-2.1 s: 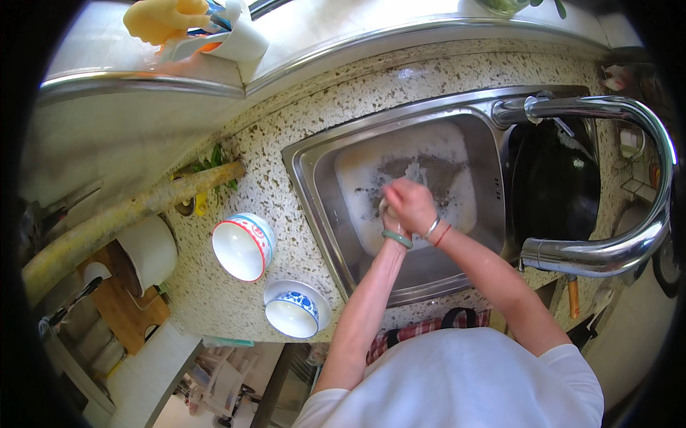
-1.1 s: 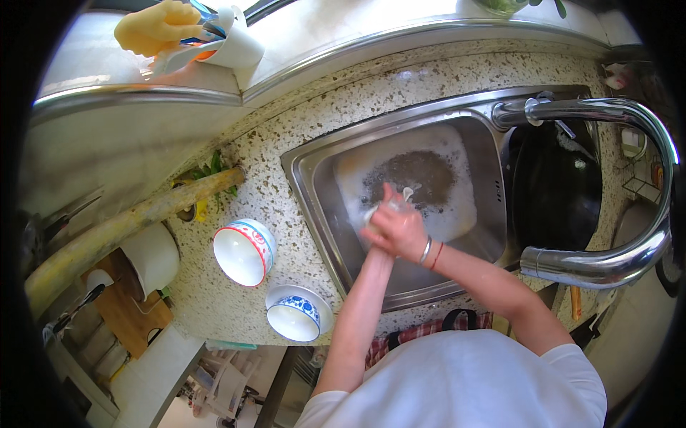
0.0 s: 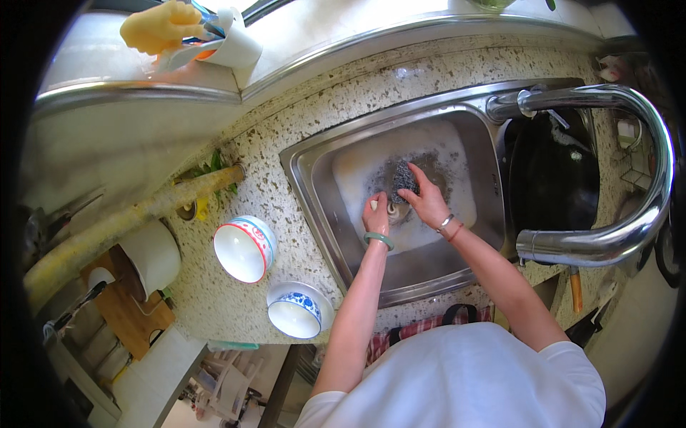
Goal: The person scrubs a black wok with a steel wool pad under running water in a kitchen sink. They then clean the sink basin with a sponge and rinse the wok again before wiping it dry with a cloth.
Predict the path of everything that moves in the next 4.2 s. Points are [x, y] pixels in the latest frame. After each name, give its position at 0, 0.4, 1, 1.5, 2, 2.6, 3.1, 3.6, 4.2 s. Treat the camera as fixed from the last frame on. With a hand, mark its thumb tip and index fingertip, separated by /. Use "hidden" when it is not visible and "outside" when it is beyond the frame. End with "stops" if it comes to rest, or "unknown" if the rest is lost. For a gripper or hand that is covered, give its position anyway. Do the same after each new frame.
cream dishcloth: [394, 212] [397, 214] [428, 206] [394, 224] [396, 213] [378, 214] [397, 216] [412, 211] [416, 213]
steel wool pad: [403, 180] [423, 182] [527, 171] [540, 172] [554, 173] stops
left hand: [382, 192]/[383, 193] [396, 204]/[389, 197] [422, 200]/[420, 190] [390, 212]/[384, 209] [396, 224]/[397, 204] [373, 209]/[364, 203] [380, 212]/[380, 206] [393, 200]/[378, 187] [407, 200]/[409, 190]
right hand: [404, 190]/[410, 170] [423, 191]/[427, 186] [528, 193]/[548, 172] [422, 194]/[427, 174] [421, 191]/[413, 178] [399, 191]/[393, 173] [410, 200]/[410, 184] [401, 205]/[397, 200] [396, 203]/[392, 210]

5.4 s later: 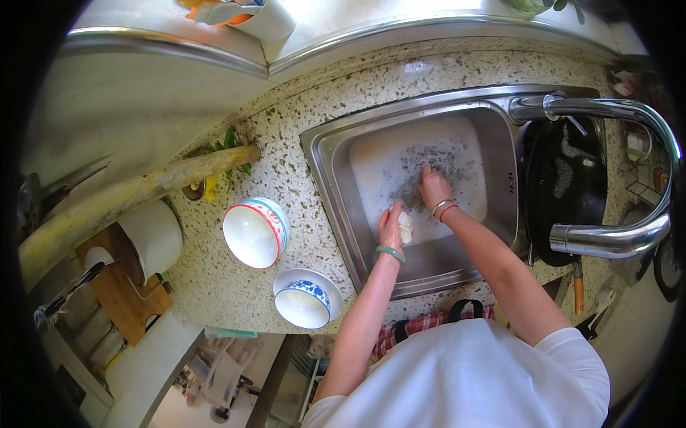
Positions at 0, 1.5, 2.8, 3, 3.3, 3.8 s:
cream dishcloth: [404, 227] [406, 226] [411, 239] [417, 238] [419, 238] [437, 206]
round metal drain stopper: hidden [412, 182] [439, 199] [443, 204] [450, 216] [576, 200]
left hand: [398, 203]/[397, 203] [400, 202]/[401, 202] [396, 213]/[407, 209] [404, 215]/[413, 211] [406, 217]/[414, 214] [437, 197]/[438, 192]
right hand: [425, 181]/[425, 176] [421, 184]/[421, 174] [443, 203]/[446, 188] [445, 209]/[447, 194] [459, 225]/[460, 205] [585, 206]/[593, 187]

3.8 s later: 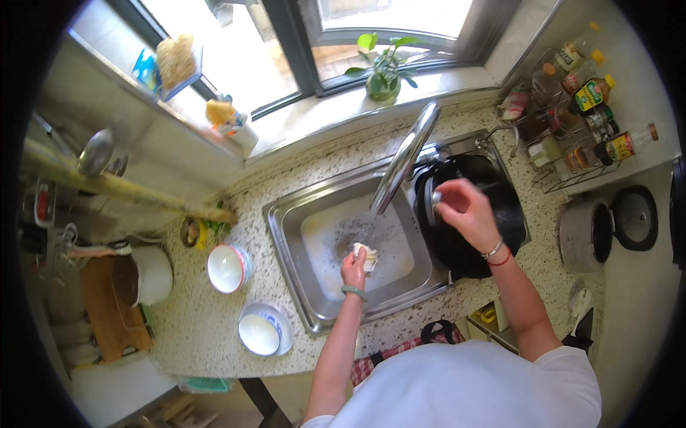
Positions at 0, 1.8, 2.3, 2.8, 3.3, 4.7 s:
cream dishcloth: [366, 257] [470, 168] [366, 247] [301, 255] [302, 245] [305, 217]
left hand: [363, 248]/[366, 247] [465, 164]/[461, 153] [345, 274]/[333, 267] [315, 287]/[305, 273] [316, 286]/[305, 272] [319, 256]/[307, 243]
right hand: [442, 201]/[444, 187] [470, 151]/[472, 147] [361, 244]/[366, 240] [304, 263]/[302, 250] [299, 262]/[296, 244] [306, 209]/[311, 204]

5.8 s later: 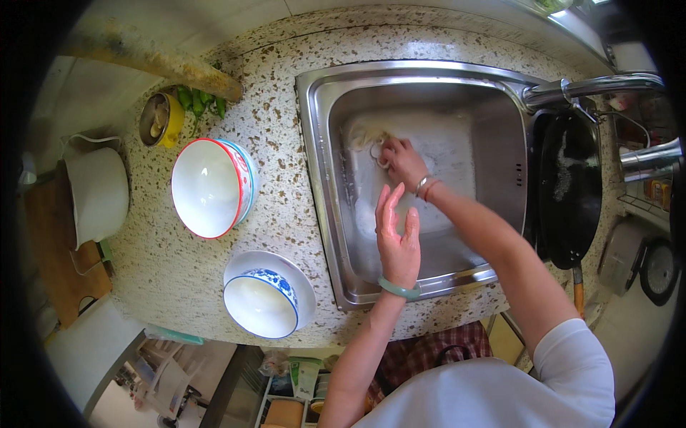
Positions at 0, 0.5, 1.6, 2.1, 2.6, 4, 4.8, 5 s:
cream dishcloth: [371, 142] [470, 112] [465, 216] [414, 199] [384, 250] [419, 124] [426, 125] [442, 185]
left hand: [414, 210]/[400, 187] [453, 206]/[447, 184] [443, 227]/[443, 209] [428, 241]/[428, 225] [444, 262]/[444, 244] [441, 251]/[439, 235] [439, 253]/[433, 233] [454, 258]/[450, 237]
right hand: [389, 170]/[384, 163] [482, 129]/[483, 128] [461, 231]/[461, 226] [423, 228]/[426, 225] [400, 268]/[394, 259] [425, 136]/[419, 132] [428, 143]/[418, 138] [435, 209]/[428, 207]

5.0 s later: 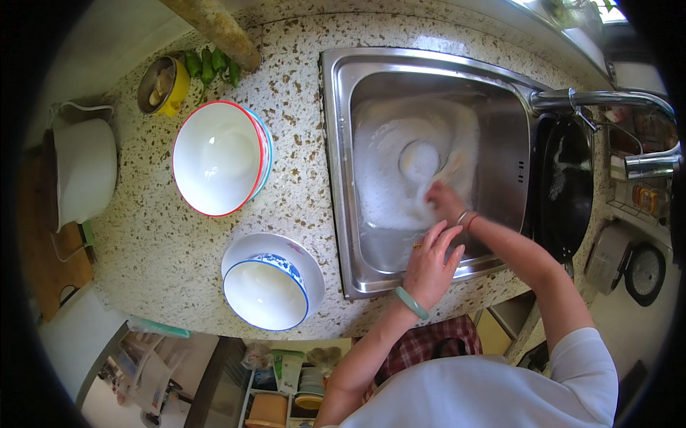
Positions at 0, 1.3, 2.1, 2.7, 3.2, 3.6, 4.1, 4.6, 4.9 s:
cream dishcloth: [442, 179] [366, 211] [406, 219] [456, 151] [370, 227] [466, 226] [423, 217] [363, 169] [443, 123]
left hand: [461, 249]/[457, 228] [446, 252]/[443, 231] [451, 252]/[447, 229] [448, 257]/[443, 235] [440, 263]/[436, 241] [488, 282]/[487, 259] [470, 261]/[469, 240] [452, 238]/[449, 218] [459, 247]/[457, 228]
right hand: [433, 202]/[427, 199] [382, 224]/[368, 220] [409, 219]/[404, 215] [464, 160]/[458, 151] [384, 234]/[386, 230] [467, 235]/[469, 232] [429, 228]/[426, 221] [377, 173]/[369, 171] [442, 134]/[437, 129]

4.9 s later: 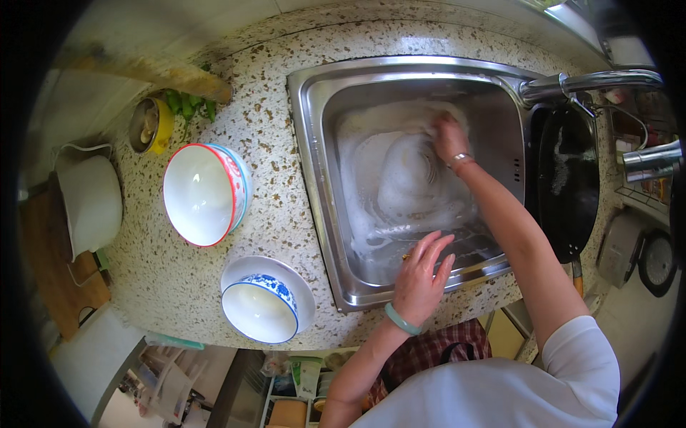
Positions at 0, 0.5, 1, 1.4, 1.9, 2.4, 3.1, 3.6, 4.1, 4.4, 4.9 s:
cream dishcloth: [437, 124] [368, 202] [451, 136] [372, 127] [354, 232] [339, 185] [375, 131] [422, 211] [440, 233] [399, 243] [459, 234]
left hand: [452, 257]/[449, 237] [445, 261]/[441, 236] [436, 256]/[432, 229] [420, 259]/[413, 234] [422, 271]/[422, 252] [376, 285]/[380, 269] [436, 255]/[427, 224] [441, 274]/[433, 246] [399, 283]/[391, 257] [399, 282]/[393, 258] [411, 250]/[407, 229]
right hand: [437, 136]/[432, 131] [386, 209]/[375, 207] [452, 133]/[452, 126] [370, 128]/[370, 120] [361, 238]/[348, 223] [348, 199]/[337, 181] [382, 147]/[376, 143] [432, 218]/[430, 214] [448, 238]/[447, 239] [411, 248]/[413, 245] [458, 237]/[458, 235]

